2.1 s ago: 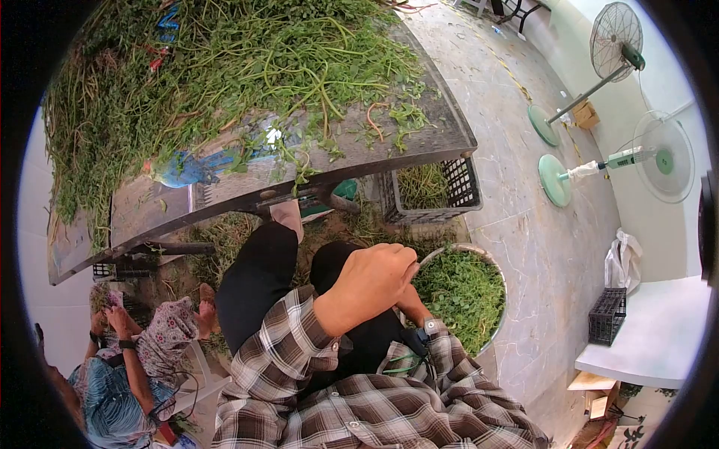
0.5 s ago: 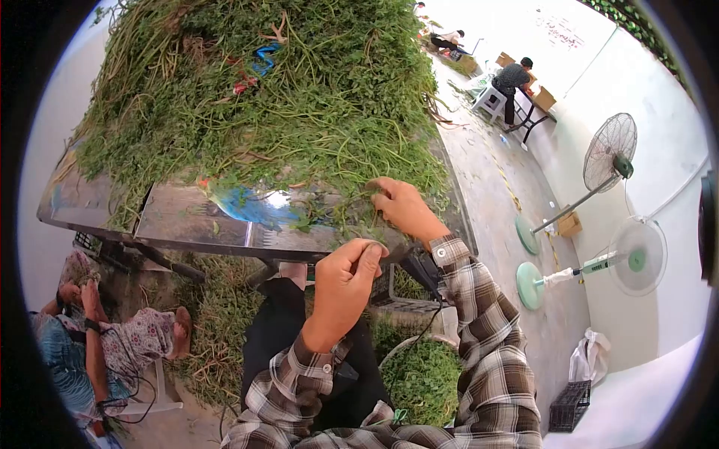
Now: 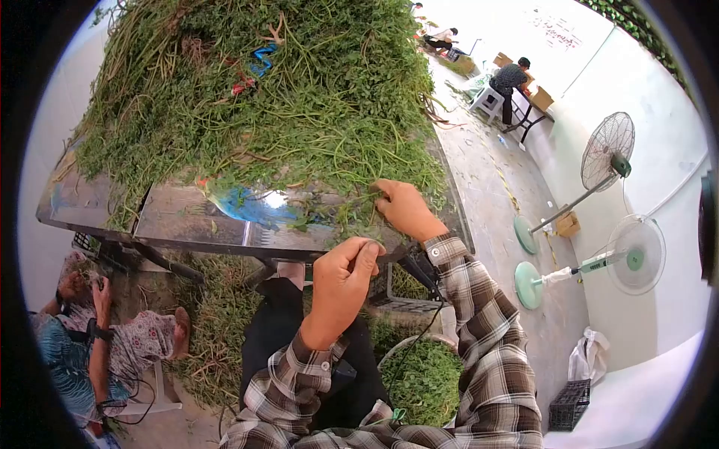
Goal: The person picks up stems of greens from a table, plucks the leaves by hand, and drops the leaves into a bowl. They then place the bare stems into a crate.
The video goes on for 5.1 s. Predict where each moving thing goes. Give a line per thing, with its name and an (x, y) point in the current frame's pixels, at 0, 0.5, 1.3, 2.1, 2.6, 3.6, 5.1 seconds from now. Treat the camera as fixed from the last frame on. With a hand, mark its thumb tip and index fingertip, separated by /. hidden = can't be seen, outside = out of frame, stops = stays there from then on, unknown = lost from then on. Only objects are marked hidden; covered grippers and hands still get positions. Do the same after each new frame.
green plant stem: (373, 198) (408, 187) (406, 243) (397, 258) (398, 275) (384, 284) (369, 277)
small tuft of green leaves: hidden (421, 166) (429, 212) (417, 235) (420, 237) (451, 326) (417, 384)
left hand: (373, 246)/(379, 252) (374, 245)/(375, 244) (394, 265)/(382, 279) (397, 268)/(388, 265) (401, 270)/(385, 285) (378, 256)/(381, 265) (365, 250)/(367, 250)
right hand: (379, 201)/(376, 188) (411, 179)/(404, 187) (415, 221)/(416, 232) (403, 238)/(408, 251) (409, 239)/(412, 255) (444, 326)/(443, 331) (415, 389)/(417, 382)

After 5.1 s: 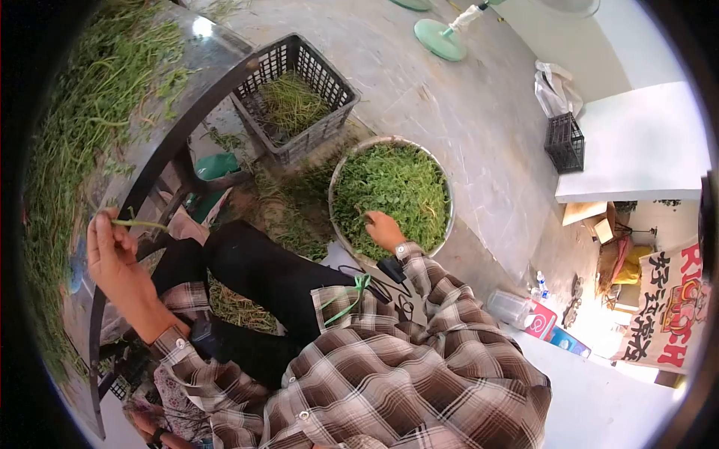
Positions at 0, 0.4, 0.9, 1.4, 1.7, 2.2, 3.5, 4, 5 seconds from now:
green plant stem: (135, 223) (121, 240) (130, 254) (132, 266) (135, 266) (146, 257) (157, 212) (126, 217) (152, 211)
left hand: (99, 220)/(108, 210) (91, 237)/(96, 229) (106, 249)/(111, 243) (109, 261)/(114, 255) (111, 263)/(117, 255) (116, 253)/(123, 244) (130, 200)/(148, 199) (106, 211)/(121, 207) (116, 207)/(126, 196)
right hand: (368, 226)/(366, 216) (377, 211)/(370, 188) (386, 225)/(383, 213) (417, 201)/(420, 195) (419, 214)/(425, 206) (441, 216)/(440, 216) (321, 145)/(310, 146) (350, 164)/(343, 156) (388, 205)/(390, 191)

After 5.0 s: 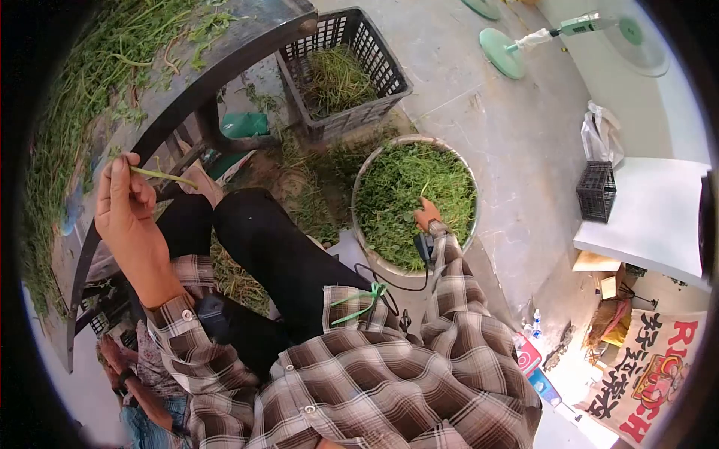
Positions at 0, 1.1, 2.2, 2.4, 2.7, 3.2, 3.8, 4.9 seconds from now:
green plant stem: (157, 175) (144, 188) (140, 218) (139, 221) (142, 221) (154, 219) (119, 163) (45, 226)
left hand: (115, 166)/(129, 153) (107, 179)/(119, 168) (114, 207)/(123, 205) (111, 211)/(119, 206) (116, 209)/(125, 205) (125, 204)/(133, 203) (82, 165)/(94, 156) (43, 226)/(45, 212)
right hand: (415, 210)/(419, 195) (330, 216)/(327, 198) (405, 214)/(418, 192) (417, 215)/(427, 193) (435, 213)/(443, 194) (429, 205)/(434, 199) (435, 209)/(442, 196) (126, 63)/(146, 42)

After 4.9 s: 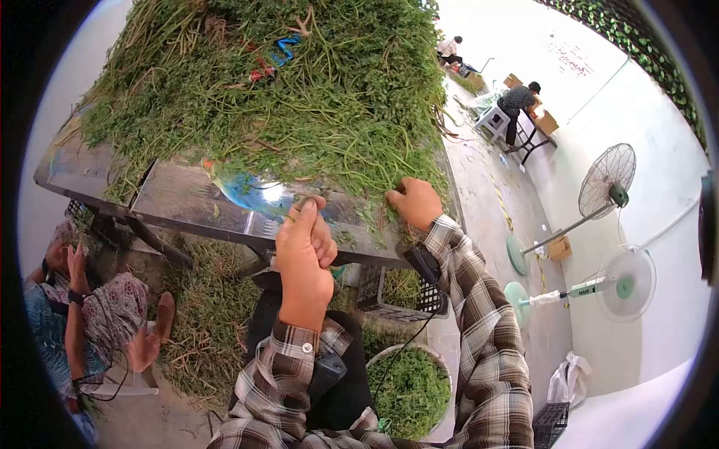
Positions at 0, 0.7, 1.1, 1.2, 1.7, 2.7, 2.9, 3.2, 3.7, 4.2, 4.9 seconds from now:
green plant stem: (307, 205) (320, 209) (322, 216) (322, 218) (311, 221) (327, 215) (326, 220) (326, 226) (325, 220) (311, 225) (318, 231)
branched green plant stem: (391, 186) (419, 166) (358, 212) (356, 217) (348, 213) (361, 223) (346, 225) (357, 224) (361, 216) (348, 212) (359, 233)
small bunch of green leaves: hidden hidden hidden hidden hidden hidden (436, 180) (417, 183) (379, 189) (435, 182) (433, 206)
left hand: (310, 204)/(322, 203) (328, 207)/(348, 204) (342, 211)/(359, 202) (341, 212)/(357, 204) (332, 211)/(344, 217) (354, 228)/(354, 233) (341, 226)/(346, 231) (355, 233)/(362, 237) (355, 235)/(362, 239) (347, 231)/(356, 240) (355, 237)/(364, 249)
right hand: (393, 193)/(404, 194) (433, 157)/(430, 166) (364, 235)/(371, 229) (358, 244)/(364, 233) (377, 228)/(368, 189) (393, 214)/(397, 213) (429, 187)/(430, 188) (378, 207)/(363, 177) (383, 199)/(383, 189) (437, 176)/(431, 184) (438, 196)/(429, 194)

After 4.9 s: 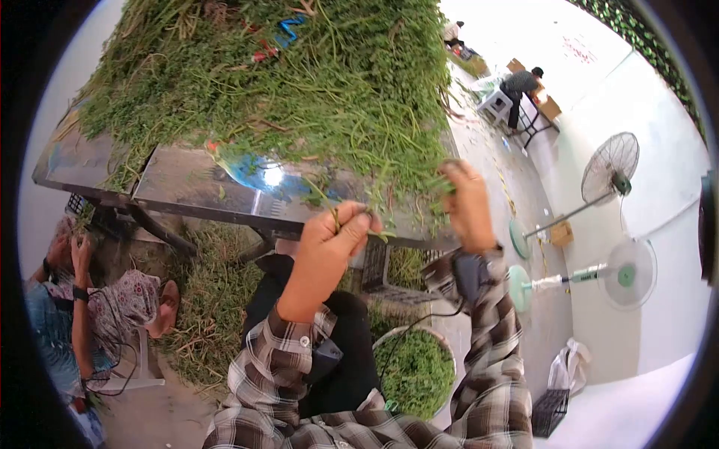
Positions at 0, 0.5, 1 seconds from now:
green plant stem: (330, 208) (338, 216) (403, 241)
branched green plant stem: (372, 209) (363, 198) (413, 235)
left hand: (368, 213)/(376, 225) (365, 205)/(379, 209) (413, 253)/(417, 235)
right hand: (448, 174)/(439, 172) (457, 343)/(458, 338) (422, 285)/(411, 273)

